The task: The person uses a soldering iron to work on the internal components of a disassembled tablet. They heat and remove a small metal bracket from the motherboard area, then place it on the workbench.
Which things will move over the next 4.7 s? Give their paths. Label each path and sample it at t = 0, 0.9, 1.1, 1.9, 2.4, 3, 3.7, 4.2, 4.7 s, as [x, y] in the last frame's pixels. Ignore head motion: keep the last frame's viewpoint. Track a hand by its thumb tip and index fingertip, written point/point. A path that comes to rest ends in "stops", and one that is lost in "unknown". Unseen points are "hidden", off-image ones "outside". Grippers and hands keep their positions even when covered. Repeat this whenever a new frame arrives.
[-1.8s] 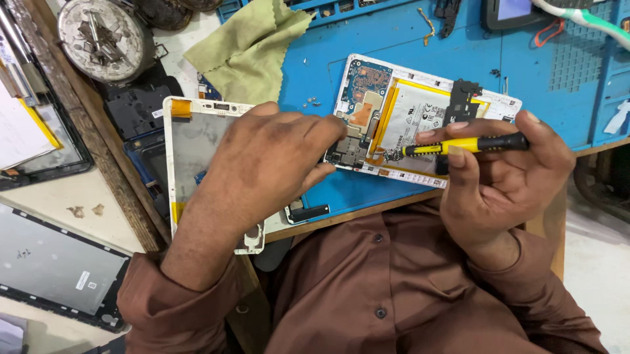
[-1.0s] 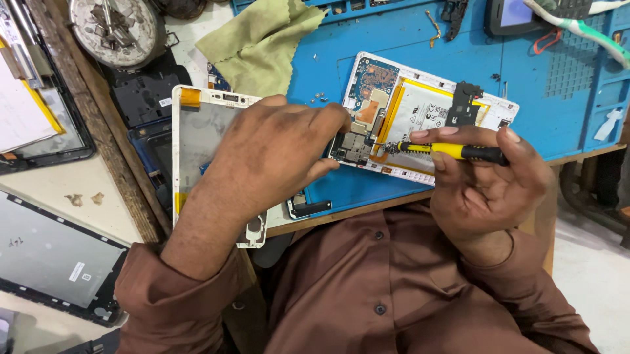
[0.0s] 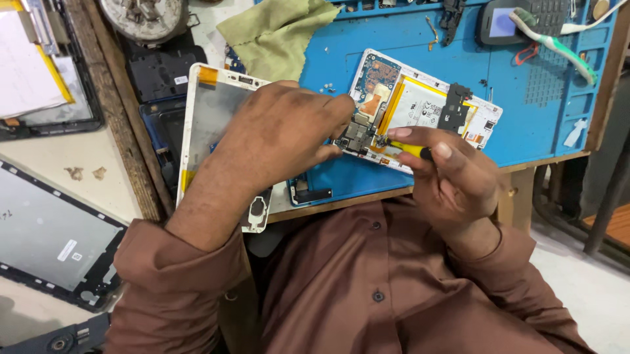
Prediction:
yellow and black screwdriver: [408, 148] [404, 147] [408, 138] [412, 137] [409, 137] [407, 130] [414, 130] [414, 139] [470, 111]
left hand: [337, 151]/[330, 119] [333, 143]/[332, 121] [334, 148]/[332, 121] [330, 151]/[327, 125] [333, 151]/[325, 125] [347, 132]/[324, 117] [305, 51]/[273, 81] [329, 72]/[295, 87] [346, 115]/[330, 100]
right hand: [409, 148]/[441, 139] [389, 157]/[427, 144] [416, 156]/[434, 125] [418, 151]/[441, 116] [404, 160]/[439, 120] [420, 135]/[442, 100] [419, 138]/[445, 106] [408, 162]/[450, 131] [470, 117]/[537, 83]

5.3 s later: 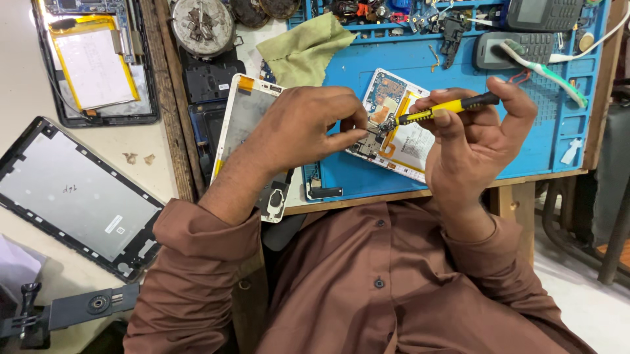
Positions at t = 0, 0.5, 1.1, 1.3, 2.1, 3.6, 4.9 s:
yellow and black screwdriver: [440, 110] [481, 112] [474, 120] [463, 129] [423, 141] [385, 156] [374, 152]
left hand: [362, 138]/[356, 124] [344, 126]/[338, 117] [347, 125]/[341, 114] [349, 129]/[339, 116] [348, 123]/[335, 115] [342, 118]/[333, 111] [343, 116]/[330, 113]
right hand: [445, 115]/[491, 89] [482, 116]/[535, 95] [474, 121]/[527, 99] [466, 134]/[517, 108] [423, 146]/[465, 120] [370, 172]/[395, 151] [366, 155]/[383, 147]

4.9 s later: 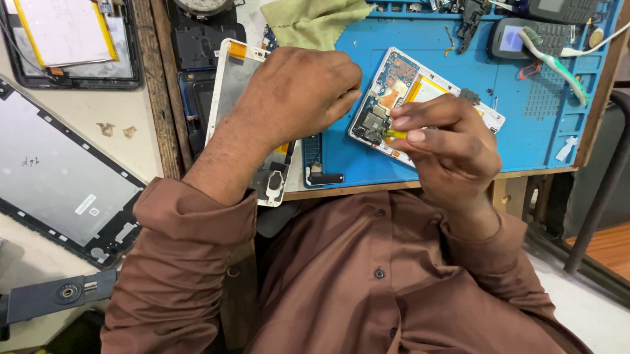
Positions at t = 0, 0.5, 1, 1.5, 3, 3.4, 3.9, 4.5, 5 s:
yellow and black screwdriver: [398, 134] [410, 123] [415, 126] [414, 125] [468, 103] [458, 91] [469, 100] [483, 113] [457, 123]
left hand: [356, 94]/[342, 89] [356, 96]/[344, 87] [357, 95]/[345, 86] [355, 97]/[345, 88] [369, 121]/[363, 99] [374, 128]/[370, 103] [355, 124]/[350, 112] [353, 119]/[351, 104] [354, 141]/[353, 108]
right hand: [386, 137]/[412, 128] [422, 135]/[427, 115] [409, 154]/[433, 119] [414, 132]/[429, 113] [467, 107]/[525, 80] [470, 91]/[523, 64] [486, 95]/[539, 75] [498, 111]/[547, 92] [455, 125]/[506, 99]

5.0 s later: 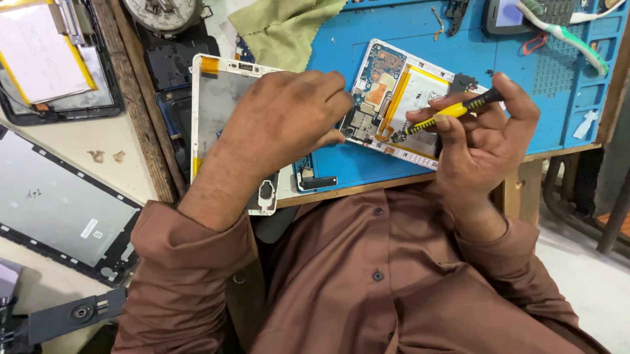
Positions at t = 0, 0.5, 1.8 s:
yellow and black screwdriver: [448, 114] [453, 108] [512, 125]
right hand: [446, 117]/[500, 84] [451, 109]/[500, 76] [521, 132]/[596, 104]

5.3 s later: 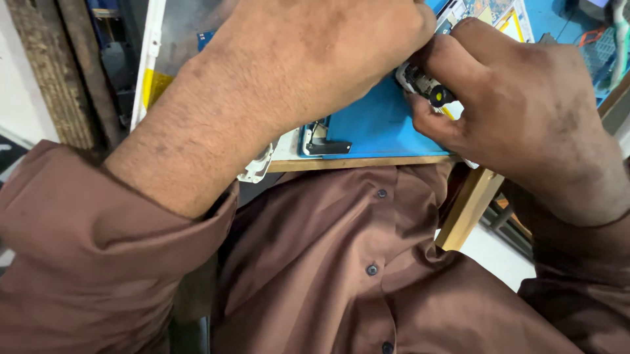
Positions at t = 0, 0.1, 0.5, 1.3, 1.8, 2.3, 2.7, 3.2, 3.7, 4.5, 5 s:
yellow and black screwdriver: [435, 92] [436, 94] [574, 98] outside [624, 127] [593, 124] [599, 105] [593, 98] [585, 95] [602, 120] [603, 119]
left hand: [386, 25]/[383, 18] [387, 21]/[389, 12] [388, 37]/[375, 38] [390, 43]/[377, 45] [372, 26]/[375, 27] [389, 63]/[395, 37] [398, 62]/[400, 44] [398, 67]/[404, 43] [399, 63]/[409, 37] [406, 62]/[409, 44] [401, 37]/[404, 30]
right hand: [414, 101]/[434, 59] [415, 101]/[435, 61] [510, 67]/[528, 38] outside/[602, 85] outside/[593, 88] outside/[590, 103] outside/[610, 84] outside/[602, 79] outside/[590, 77] outside/[599, 105] outside/[598, 97]

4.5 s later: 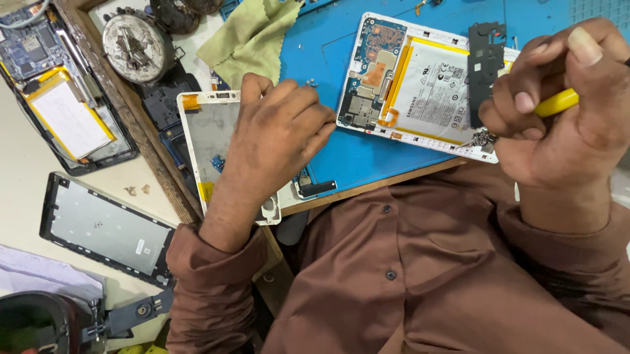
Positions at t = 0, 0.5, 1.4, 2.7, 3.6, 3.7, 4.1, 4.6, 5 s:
yellow and black screwdriver: [555, 103] [558, 101] [547, 105] outside outside outside [537, 66] [496, 81] [504, 99]
opened white tablet with exposed battery and motherboard: [430, 88] [430, 88] [430, 88] [429, 95] [422, 100] [426, 98] [418, 102] stops
left hand: [334, 130]/[327, 121] [325, 116]/[318, 116] [298, 119]/[291, 113] [355, 162]/[366, 37] [358, 157]/[389, 28] [361, 155]/[386, 31] [355, 157]/[339, 35] [261, 105]/[242, 74] [248, 104]/[242, 84]
right hand: [590, 54]/[550, 87] [595, 56]/[548, 79] [574, 58]/[534, 90] outside outside outside/[628, 44] [586, 55]/[560, 56] [537, 77]/[519, 68] [533, 86]/[538, 68]

